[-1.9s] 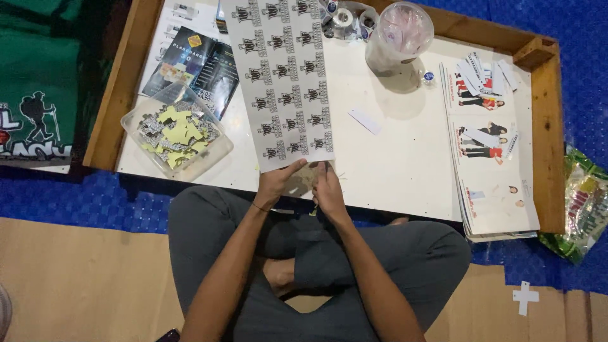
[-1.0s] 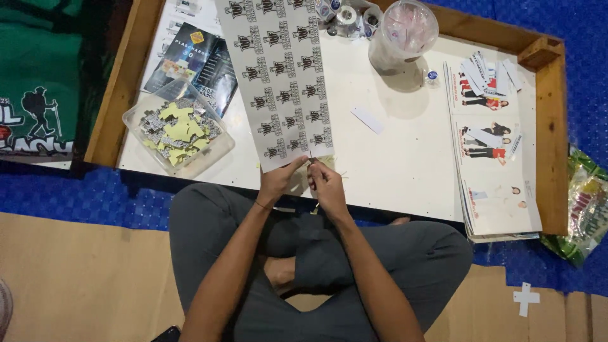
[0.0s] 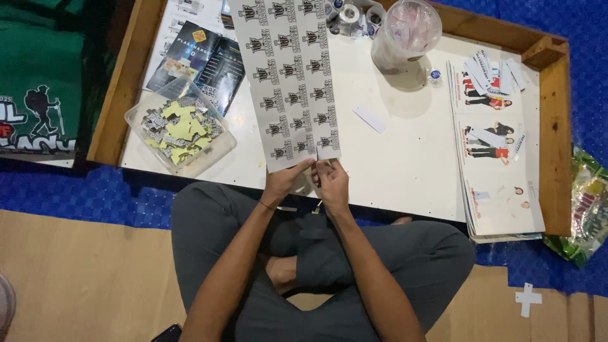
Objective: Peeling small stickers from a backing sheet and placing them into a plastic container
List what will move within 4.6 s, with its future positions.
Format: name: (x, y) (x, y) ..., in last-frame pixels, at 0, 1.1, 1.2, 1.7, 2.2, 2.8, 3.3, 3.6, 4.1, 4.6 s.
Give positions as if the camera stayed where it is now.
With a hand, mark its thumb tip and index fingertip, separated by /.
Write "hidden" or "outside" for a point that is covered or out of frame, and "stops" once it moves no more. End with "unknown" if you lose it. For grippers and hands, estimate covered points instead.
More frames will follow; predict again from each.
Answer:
white sticker sheet with black logos: (291, 83) (307, 89) (309, 91) (309, 94) (280, 105) (339, 127) (346, 137) stops
small black thread snips: (316, 163) (322, 175) (324, 176) (326, 176) (362, 161) (356, 156) (315, 174) (311, 173) (313, 167) (314, 166)
left hand: (311, 162)/(298, 143) (320, 170)/(309, 150) (324, 171)/(314, 150) (327, 169)/(316, 150) (278, 155)/(275, 147) (273, 137)/(293, 129) (300, 156)/(285, 131) (297, 155)/(286, 140) (302, 154)/(297, 145) (303, 156)/(299, 147)
right hand: (318, 160)/(317, 157) (324, 154)/(325, 151) (329, 162)/(331, 160) (325, 151)/(328, 148) (349, 155)/(341, 157) (335, 156)/(351, 145) (317, 171)/(308, 171) (311, 173)/(307, 172) (315, 164)/(303, 176) (313, 164)/(303, 172)

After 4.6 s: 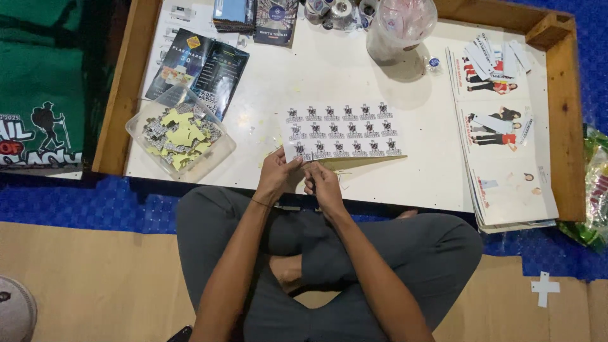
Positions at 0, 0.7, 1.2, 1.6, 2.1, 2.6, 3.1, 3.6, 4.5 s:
white sticker sheet with black logos: (343, 129) (342, 129) (342, 129) (339, 131) (340, 136) (342, 135) (321, 130) (327, 133) (335, 136)
left hand: (302, 156)/(297, 147) (304, 158)/(298, 145) (308, 157)/(300, 149) (308, 164)/(300, 156) (311, 166)/(302, 160) (308, 162)/(300, 159) (298, 145)/(279, 144) (305, 161)/(299, 171) (308, 165)/(298, 177)
right hand: (312, 163)/(302, 172) (316, 162)/(311, 157) (316, 162)/(313, 156) (315, 160)/(312, 165) (314, 161)/(314, 171) (314, 161)/(313, 168) (314, 168)/(315, 158) (317, 167)/(317, 158) (320, 162)/(314, 164)

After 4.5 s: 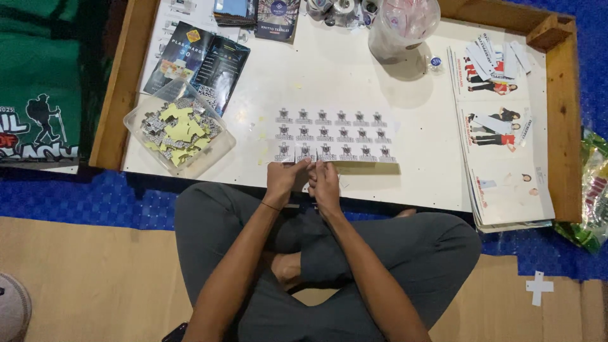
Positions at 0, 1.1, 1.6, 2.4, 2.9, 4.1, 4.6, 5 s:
white sticker sheet with black logos: (335, 134) (338, 137) (309, 132) (311, 132) (311, 132) (317, 140) (313, 138) (298, 129)
left hand: (308, 163)/(298, 174) (312, 167)/(308, 173) (282, 147)/(277, 152) (314, 157)/(308, 168) (311, 157)/(305, 163) (313, 168)/(310, 177) (306, 155)/(302, 169) (300, 146)/(282, 156)
right hand: (319, 160)/(313, 161) (322, 159)/(319, 171) (316, 174)/(320, 165) (321, 166)/(327, 153) (321, 164)/(329, 150) (325, 161)/(332, 155) (321, 163)/(326, 159) (321, 175)/(322, 169)

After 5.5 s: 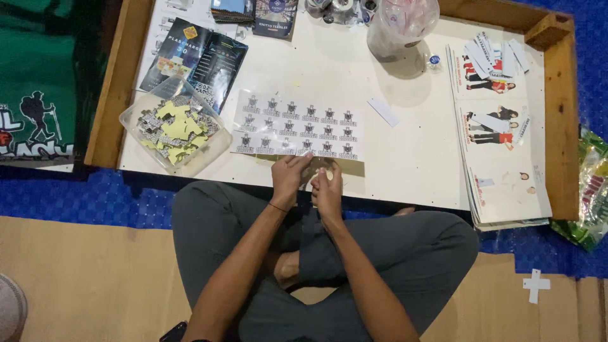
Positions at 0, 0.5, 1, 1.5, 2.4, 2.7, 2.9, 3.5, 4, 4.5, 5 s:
white sticker sheet with black logos: (298, 125) (304, 132) (305, 132) (303, 132) (302, 135) (304, 135) (308, 136) (307, 140) (306, 142) (291, 113) (293, 114)
small black thread snips: (321, 172) (323, 166) (322, 166) (323, 166) (322, 167) (323, 168) (324, 171) (324, 172) (324, 173) (329, 166) (344, 168)
left hand: (310, 155)/(304, 162) (320, 161)/(315, 163) (319, 159)/(311, 163) (319, 159)/(313, 164) (316, 163)/(312, 169) (316, 164)/(312, 173) (319, 166)/(315, 174) (322, 170)/(316, 176) (322, 170)/(313, 183) (314, 142)/(298, 139) (305, 134)/(307, 137)
right hand: (324, 168)/(329, 160) (328, 164)/(339, 158) (328, 165)/(337, 158) (328, 163)/(337, 157) (328, 164)/(340, 156) (329, 165)/(338, 156) (330, 165)/(335, 161) (331, 163)/(335, 161) (330, 162)/(334, 161) (332, 166)/(328, 159) (349, 159)/(343, 156)

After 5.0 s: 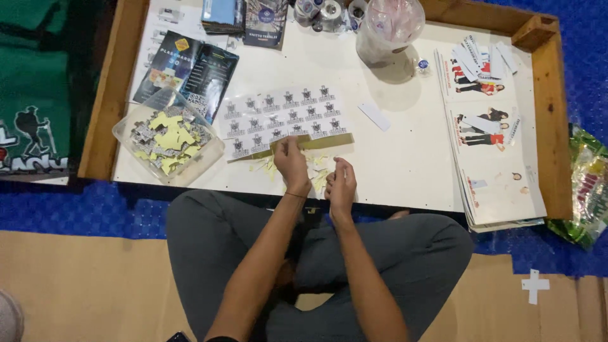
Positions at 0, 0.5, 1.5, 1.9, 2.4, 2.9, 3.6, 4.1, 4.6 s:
white sticker sheet with black logos: (282, 120) (285, 121) (279, 146) (279, 144) (278, 143) (276, 143) (276, 143) (277, 145) (280, 148)
small black thread snips: (335, 171) (353, 167) (338, 175) (324, 173) (322, 168) (319, 165) (318, 166) (318, 166) (321, 172)
left hand: (295, 139)/(298, 141) (296, 146)/(287, 143) (315, 167)/(311, 175) (312, 162)/(311, 171) (315, 161)/(314, 174) (314, 157)/(308, 176) (311, 162)/(306, 178) (314, 161)/(307, 179) (316, 168)/(308, 183)
right hand: (340, 162)/(334, 159) (339, 155)/(336, 165) (323, 165)/(327, 180) (331, 175)/(317, 172) (326, 170)/(315, 172) (325, 167)/(313, 170) (323, 168)/(312, 167) (323, 166)/(312, 166) (325, 163)/(332, 156)

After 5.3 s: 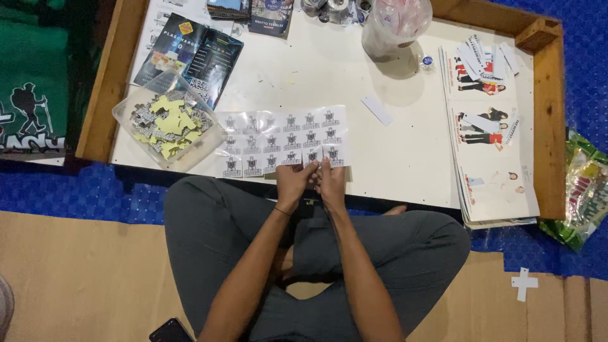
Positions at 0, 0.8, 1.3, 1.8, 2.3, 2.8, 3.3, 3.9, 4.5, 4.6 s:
white sticker sheet with black logos: (282, 143) (304, 125) (336, 151) (299, 106) (294, 108) (306, 118) (309, 111) (280, 75) (275, 71) (273, 72)
small black thread snips: (320, 168) (367, 143) (405, 126) (397, 128) (351, 143) (340, 148) (359, 145) (361, 142) (314, 154) (314, 155)
left hand: (319, 162)/(315, 173) (317, 162)/(307, 148) (291, 146)/(293, 147) (314, 165)/(306, 152) (302, 159)/(299, 152) (278, 146)/(270, 142) (289, 152)/(285, 137) (271, 134)/(269, 124) stops
right hand: (324, 158)/(327, 154) (352, 134)/(350, 144) (390, 123)/(376, 131) (385, 123)/(375, 120) (340, 139)/(335, 155) (330, 146)/(333, 161) (351, 138)/(340, 143) (354, 140)/(343, 149) (323, 155)/(313, 165) (320, 156)/(309, 168)

